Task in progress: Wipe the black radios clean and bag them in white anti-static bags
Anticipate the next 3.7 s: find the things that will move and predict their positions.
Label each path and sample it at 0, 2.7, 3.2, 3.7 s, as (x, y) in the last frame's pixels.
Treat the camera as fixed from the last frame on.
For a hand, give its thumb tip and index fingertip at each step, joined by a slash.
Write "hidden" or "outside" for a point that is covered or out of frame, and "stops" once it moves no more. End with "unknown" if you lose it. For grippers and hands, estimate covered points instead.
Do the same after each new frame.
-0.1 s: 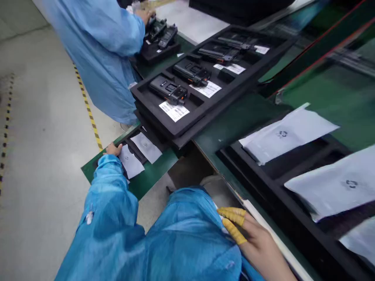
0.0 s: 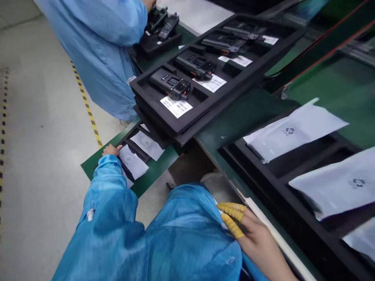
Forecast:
black foam tray of bagged radios: (136, 158) (336, 173) (348, 215) outside
black foam tray of bagged radios: (334, 195) (304, 221) (321, 256) outside
right hand: (223, 216)/(213, 209) outside outside outside

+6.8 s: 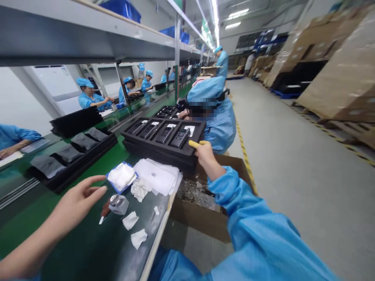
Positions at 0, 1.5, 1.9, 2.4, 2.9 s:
black four-slot foam tray: (161, 134) outside outside stops
black radio: (149, 130) outside outside stops
black radio: (165, 134) outside outside outside outside
black radio: (180, 138) outside outside outside outside
left hand: (109, 190)/(106, 179) outside outside outside outside
right hand: (187, 142)/(199, 141) (76, 278)/(88, 242) (97, 275)/(107, 232) outside outside

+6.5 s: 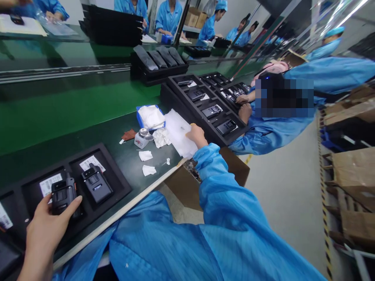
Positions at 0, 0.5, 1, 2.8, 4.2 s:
black radio: hidden (67, 192) hidden (75, 195) (69, 203)
bunch of white anti-static bags: (181, 133) (189, 116) (53, 130) (180, 142) (180, 142)
right hand: (188, 134)/(190, 129) (198, 122)/(197, 117) (38, 161)/(37, 143) (104, 191)/(111, 173) (94, 196)/(101, 175)

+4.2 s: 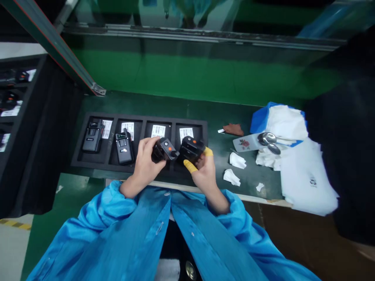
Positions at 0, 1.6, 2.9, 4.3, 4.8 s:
black radio: (93, 137) (93, 137) (105, 135) (107, 142) (118, 157)
black radio: (124, 147) (124, 147) (124, 147) (132, 144) (146, 157)
black radio: (166, 150) (159, 131) (170, 126) stops
black radio: (192, 150) (195, 130) (201, 129) stops
left hand: (161, 158)/(158, 138) (162, 137)/(152, 118) (113, 147)/(99, 131) (111, 152)/(108, 137) (120, 161)/(103, 142)
right hand: (183, 159)/(193, 146) (191, 134)/(198, 118) (168, 152)/(170, 137) (123, 151)/(136, 139) (139, 164)/(146, 150)

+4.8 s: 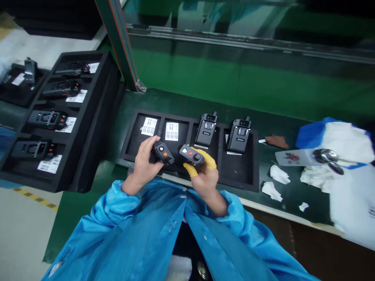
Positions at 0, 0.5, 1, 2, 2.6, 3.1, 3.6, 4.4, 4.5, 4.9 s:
black radio: (162, 152) (158, 147) (164, 142) hidden hidden (164, 117) (164, 117) (164, 117) (164, 117) (161, 115)
black radio: (192, 156) (210, 157) (199, 150) (185, 127) stops
small white wiping cloth: (271, 190) (271, 190) (271, 190) (271, 190) (271, 187) (275, 173) (243, 168) (330, 157) (324, 158) (334, 157)
left hand: (167, 157)/(156, 136) (159, 156)/(166, 135) (175, 163)/(155, 119) unknown
right hand: (185, 162)/(191, 150) (210, 154)/(195, 147) (203, 147)/(194, 144) (229, 157)/(223, 143) (279, 192)/(275, 190) (297, 175)/(284, 173) (261, 163)/(251, 166) (338, 158)/(336, 156) (331, 160)/(329, 159) (330, 163)/(349, 173)

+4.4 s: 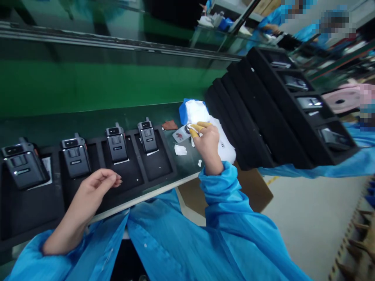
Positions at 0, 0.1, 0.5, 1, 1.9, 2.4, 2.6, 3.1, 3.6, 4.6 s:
black radio: (25, 165) (25, 165) (16, 164) (14, 167) (101, 198) (101, 197) (101, 196) (99, 196) (91, 200) (20, 172)
small white wiping cloth: (192, 128) (190, 129) (192, 128) (174, 129) (105, 185) (101, 190) (106, 192) (98, 189) (124, 177) (133, 173)
left hand: (116, 173)/(114, 176) (114, 175)/(113, 180) (42, 166)/(41, 162) (36, 173)/outside (102, 203)/(100, 182) (102, 203)/(101, 180) (104, 203)/(103, 183) (102, 202)/(99, 181) (98, 207)/(93, 187) (92, 157)/(62, 136)
right hand: (192, 129)/(192, 127) (191, 132)/(191, 130) (191, 134)/(199, 137) (173, 138)/(172, 139) (107, 187)/(101, 193) (102, 187)/(98, 194) (108, 188)/(101, 197) (101, 187)/(98, 193) (130, 177)/(113, 184) (137, 176)/(128, 178)

